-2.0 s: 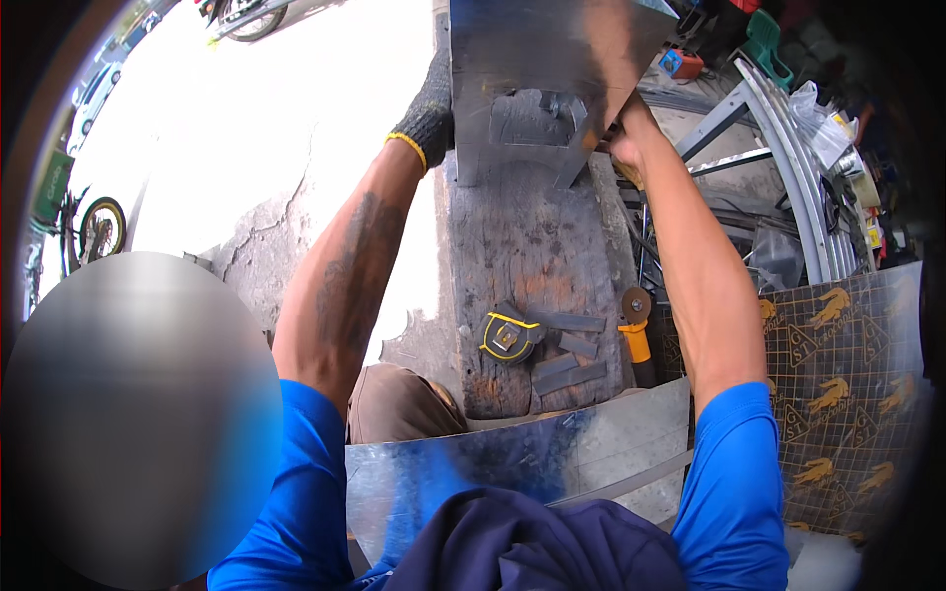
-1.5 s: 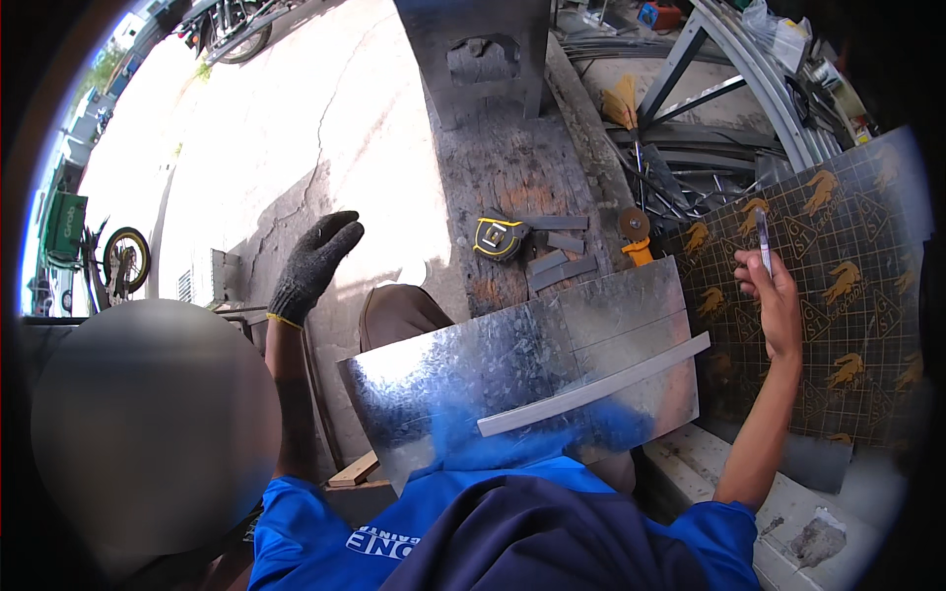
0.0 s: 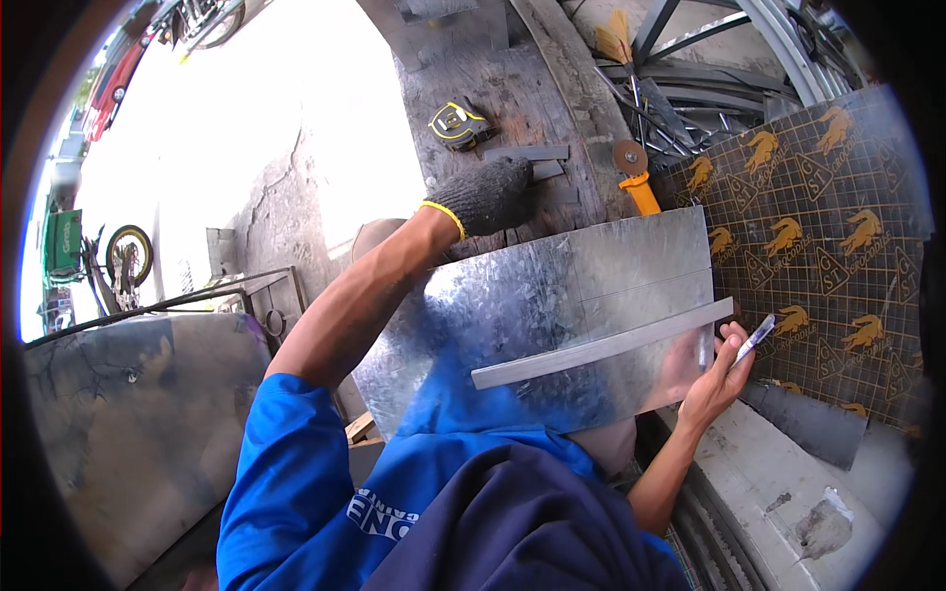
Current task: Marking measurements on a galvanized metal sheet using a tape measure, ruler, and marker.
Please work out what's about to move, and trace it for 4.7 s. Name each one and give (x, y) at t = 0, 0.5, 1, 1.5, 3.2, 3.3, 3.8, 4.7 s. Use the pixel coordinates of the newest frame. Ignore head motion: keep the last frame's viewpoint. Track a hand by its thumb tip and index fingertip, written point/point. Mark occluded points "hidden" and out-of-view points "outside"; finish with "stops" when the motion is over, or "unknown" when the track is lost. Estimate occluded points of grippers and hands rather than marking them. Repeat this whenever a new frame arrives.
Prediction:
galvanized metal sheet: (540, 328) (547, 319) (546, 316) (545, 315) (537, 315) (537, 315) (540, 314) (547, 309)
marker pen: (754, 340) (750, 342) (750, 340) (747, 334) (740, 330) (740, 329) (743, 333) (737, 327)
gray metal offcut strip: (528, 152) (528, 152) (528, 152) (528, 152) (528, 152) (528, 152) (545, 168) (543, 92)
bunch of short metal offcuts: (550, 183) (541, 186) (538, 188) (539, 174) (491, 74) (491, 80) (507, 90) hidden
left hand: (531, 215)/(526, 191) (518, 216)/(514, 192) (513, 191)/(507, 169) (535, 206)/(523, 193) (497, 90)/(496, 65) (496, 93)/(495, 68) (531, 173)/(543, 151) (518, 102)/(531, 98)

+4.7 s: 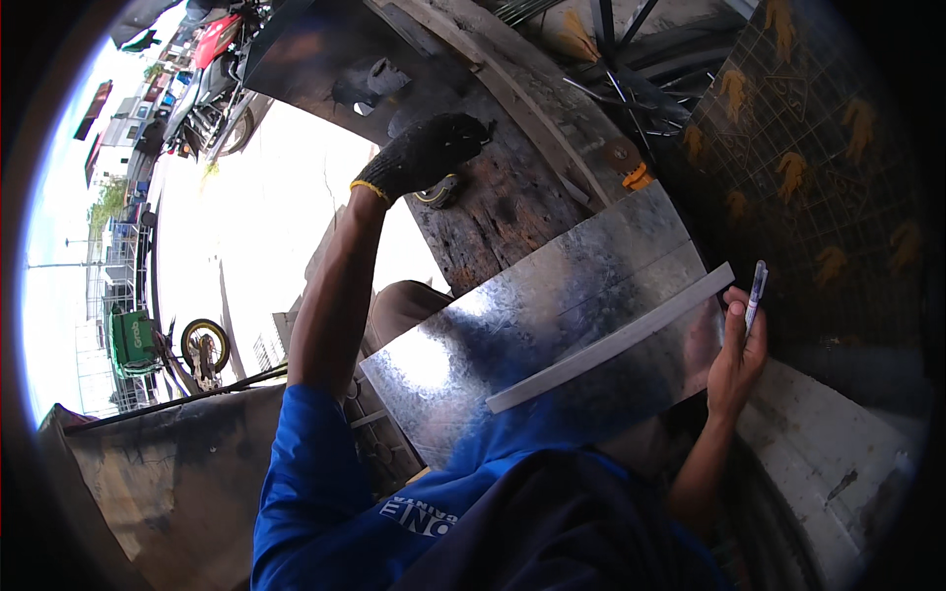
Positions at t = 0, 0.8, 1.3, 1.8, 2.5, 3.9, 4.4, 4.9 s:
galvanized metal sheet: (550, 328) (552, 337) (545, 333) (538, 352) (507, 232) (512, 212) stops
long metal straightedge ruler: (616, 343) (616, 343) (616, 343) (616, 343) (616, 343) (546, 194) (555, 217) (556, 204)
marker pen: (755, 294) (742, 289) (758, 277) (752, 254) (685, 99) (695, 187) (688, 211) (666, 152)
black and yellow tape measure: (436, 191) (443, 175) (420, 159) stops
gray metal offcut strip: (489, 130) (468, 140) stops
left hand: (469, 149)/(480, 140) (468, 174)/(446, 161) (409, 217)/(393, 196) (393, 393)/(397, 382) (384, 279)/(386, 286) (504, 245)/(476, 209) (528, 217)/(500, 189) (528, 228)/(494, 219)
right hand: (740, 305)/(731, 291) (728, 299)/(725, 284) (742, 291)/(737, 272) (738, 270)/(732, 268) (674, 120)/(673, 135) (686, 211)/(681, 221) (674, 232)/(681, 240) (657, 169)/(659, 179)

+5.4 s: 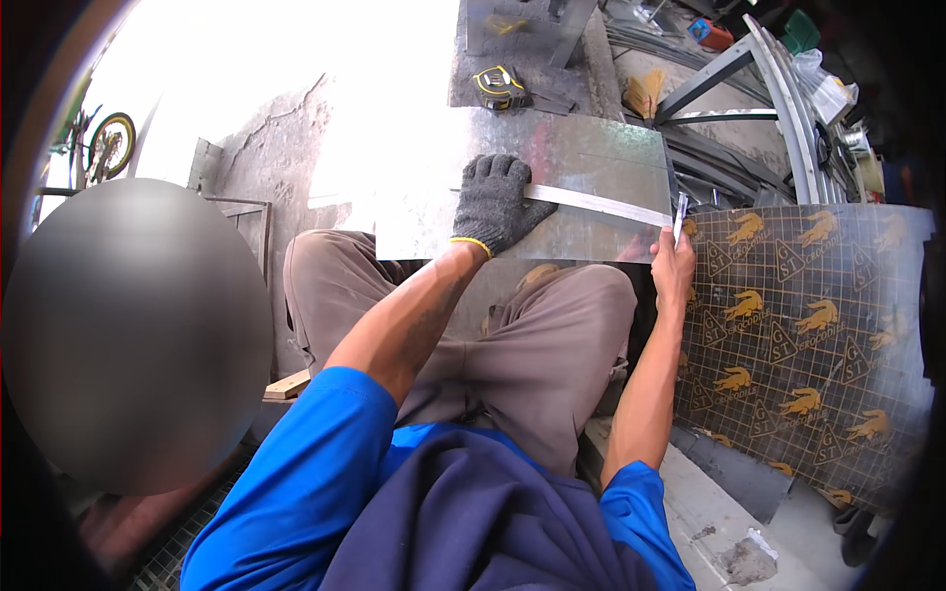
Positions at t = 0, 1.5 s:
marker pen: (680, 217) (643, 251)
right hand: (669, 226)/(660, 234) (636, 265)/(635, 254)

